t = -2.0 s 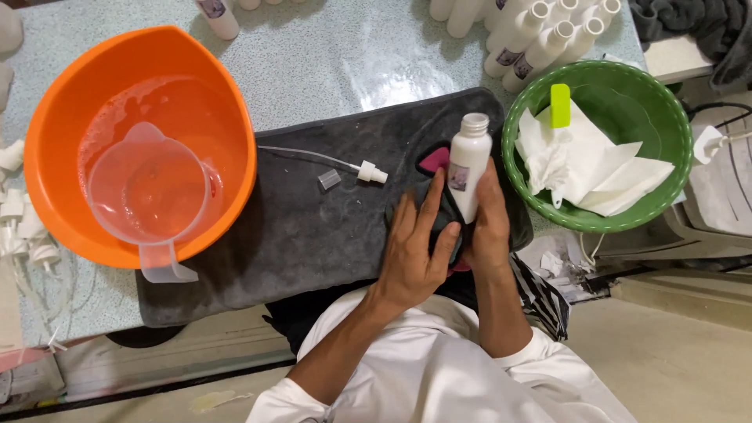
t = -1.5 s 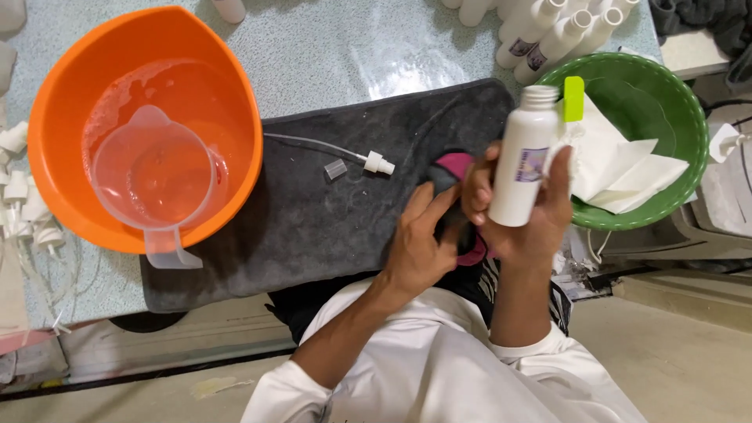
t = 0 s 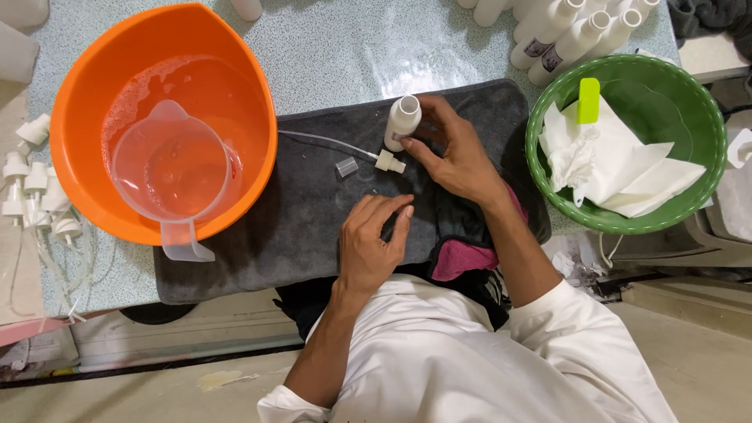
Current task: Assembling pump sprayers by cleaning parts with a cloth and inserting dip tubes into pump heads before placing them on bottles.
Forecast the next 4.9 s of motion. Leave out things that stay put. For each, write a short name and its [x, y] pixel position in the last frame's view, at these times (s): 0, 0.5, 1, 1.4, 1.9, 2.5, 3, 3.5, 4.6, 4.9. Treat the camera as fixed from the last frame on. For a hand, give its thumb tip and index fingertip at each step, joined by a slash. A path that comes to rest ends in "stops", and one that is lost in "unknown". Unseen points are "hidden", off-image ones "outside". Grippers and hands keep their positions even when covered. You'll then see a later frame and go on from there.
white plastic bottle with purple label: [402, 123] [401, 124] [401, 124] [401, 124] [401, 124] [398, 123] [368, 123] [312, 194] [306, 202] [300, 200]
clear plastic measuring jug: [170, 167] [170, 167] [170, 167] [170, 167] [170, 167] [170, 167] [159, 165] [176, 151] [164, 158] [182, 165]
left hand: [411, 207]/[414, 199] [412, 207]/[415, 198] [410, 209]/[414, 200] [408, 209]/[412, 203] [393, 221]/[398, 213] [187, 233]/[105, 226] [169, 225]/[139, 236] [114, 159]/[113, 166] [25, 107]/[45, 153] [43, 100]/[63, 154]
right hand: [403, 141]/[405, 104] [407, 146]/[408, 103] [578, 159]/[605, 127] [577, 165]/[581, 138] [513, 152]/[520, 140] [380, 135]/[395, 101] [337, 146]/[369, 91] [301, 216]/[297, 169] [296, 225]/[299, 170] [293, 219]/[286, 179]

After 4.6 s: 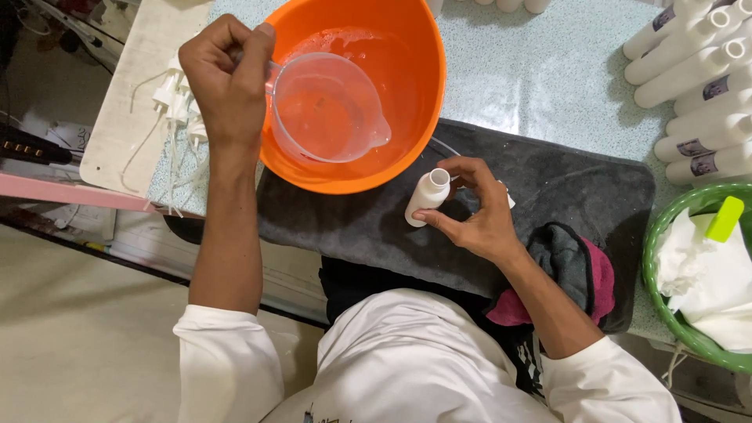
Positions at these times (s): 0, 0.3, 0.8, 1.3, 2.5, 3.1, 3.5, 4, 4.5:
clear plastic measuring jug: [327, 108] [340, 121] [356, 127] [364, 132] [375, 138] stops
left hand: [268, 24]/[261, 68] [289, 25]/[277, 75] [314, 26]/[285, 80] [324, 27]/[283, 81] [341, 43]/[304, 88] [343, 41]/[307, 90] stops

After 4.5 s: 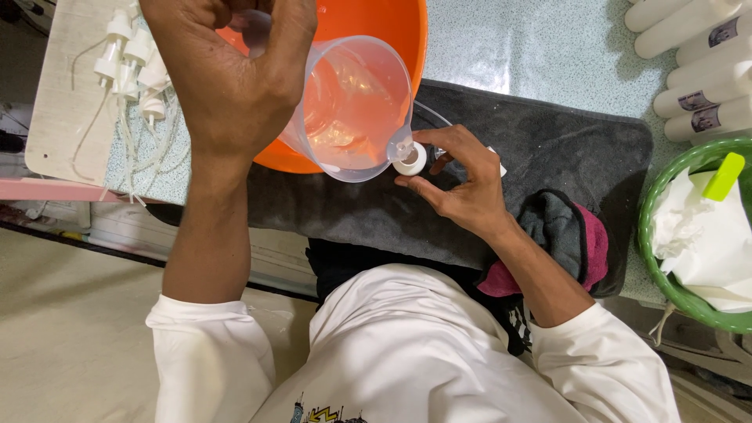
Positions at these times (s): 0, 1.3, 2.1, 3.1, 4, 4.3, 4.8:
left hand: outside/[257, 47] outside/[269, 47] outside/[270, 49] outside/[285, 49] outside/[289, 47] outside/[290, 49] outside/[286, 54]

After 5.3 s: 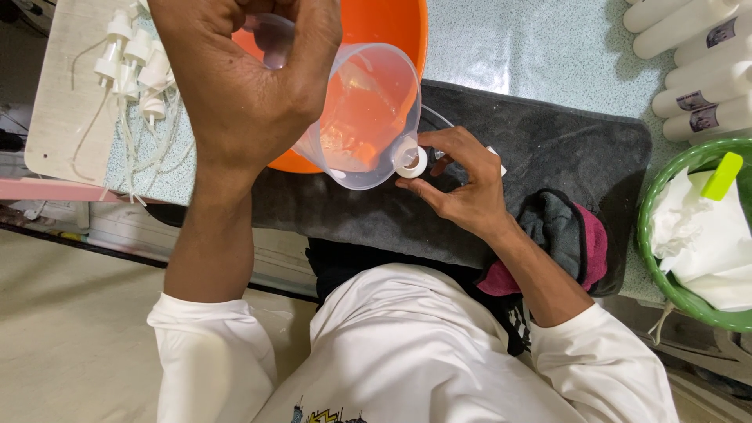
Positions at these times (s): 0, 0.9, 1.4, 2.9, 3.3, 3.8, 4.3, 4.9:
white plastic bottle with purple label: [410, 162] [411, 163] [411, 162] [410, 161] [407, 163] [438, 145] [517, 123] [534, 124]
clear plastic measuring jug: [361, 115] [362, 115] [362, 116] [354, 113] [341, 107] [322, 85] [297, 76] [304, 89]
left hand: outside/[289, 50] outside/[290, 50] outside/[293, 52] outside/[255, 56] outside/[223, 59] [220, 40]/[219, 73] [287, 158]/[251, 152] [329, 178]/[287, 170]
right hand: [397, 177]/[413, 142] [397, 178]/[413, 143] [397, 177]/[414, 142] [397, 176]/[416, 140] [393, 179]/[414, 142] [426, 158]/[452, 120] [502, 135]/[537, 98] [519, 134]/[553, 97]

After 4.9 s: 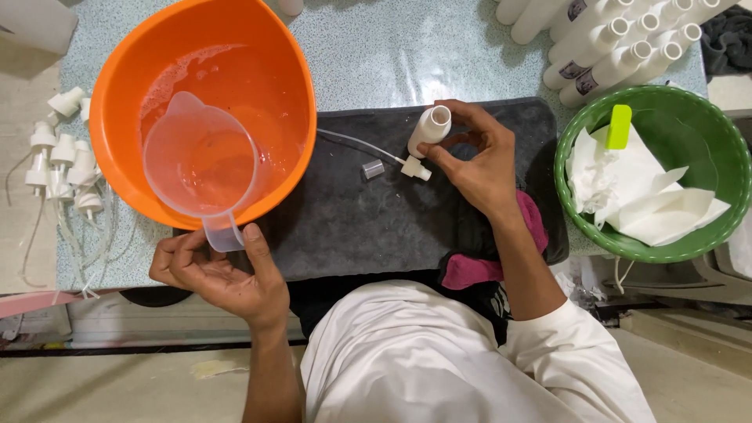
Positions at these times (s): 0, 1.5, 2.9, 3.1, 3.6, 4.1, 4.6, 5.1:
gray and pink cloth: [488, 241] [485, 234] [489, 224] [479, 226] stops
clear plastic measuring jug: [201, 160] [233, 147] stops
crumpled white tissue: [593, 180] [593, 180] [593, 180] [593, 180] [593, 180] [547, 175] [482, 168] [415, 160]
left hand: [247, 231]/[205, 235] [457, 250]/[450, 215] [463, 192]/[471, 182] [387, 179]/[382, 156] [460, 191]/[459, 181] [600, 183]/[605, 191] [457, 173]/[455, 169] [404, 163]/[403, 142]
right hand: [418, 144]/[435, 106] [469, 215]/[475, 188] [486, 176]/[489, 152] [444, 167]/[474, 115] [454, 156]/[460, 115] [460, 164]/[460, 119] [532, 158]/[518, 129] [436, 174]/[441, 162]

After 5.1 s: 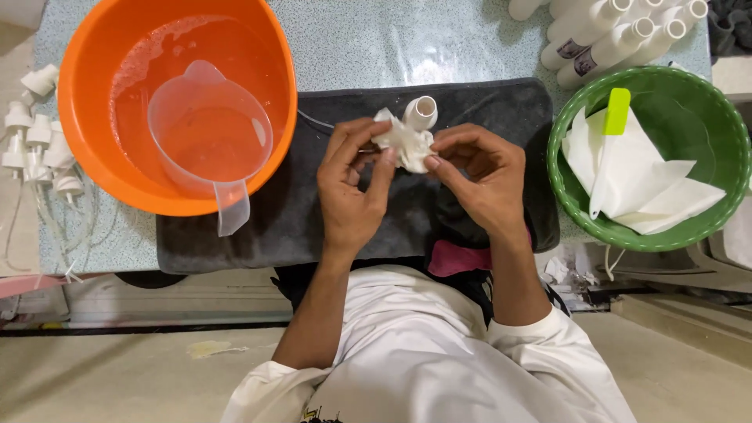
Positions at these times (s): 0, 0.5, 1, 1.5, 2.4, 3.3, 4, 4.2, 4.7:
crumpled white tissue: [404, 143] [364, 116] [410, 87] [414, 104] [415, 115] [413, 122] [433, 149] [427, 126] [427, 121]
left hand: [392, 146]/[390, 124] [365, 136]/[364, 112] [398, 107]/[407, 77] [414, 120]/[425, 78] [431, 128]/[419, 88] [420, 133]/[417, 119] [435, 148]/[430, 144] [444, 122]/[414, 121] [436, 125]/[431, 91]
right hand: [426, 158]/[432, 145] [421, 133]/[466, 82] [405, 139]/[417, 103] [407, 139]/[413, 108] [413, 126]/[422, 106] [411, 129]/[419, 106] [421, 136]/[417, 91] [417, 126]/[420, 112] [414, 123]/[422, 117]

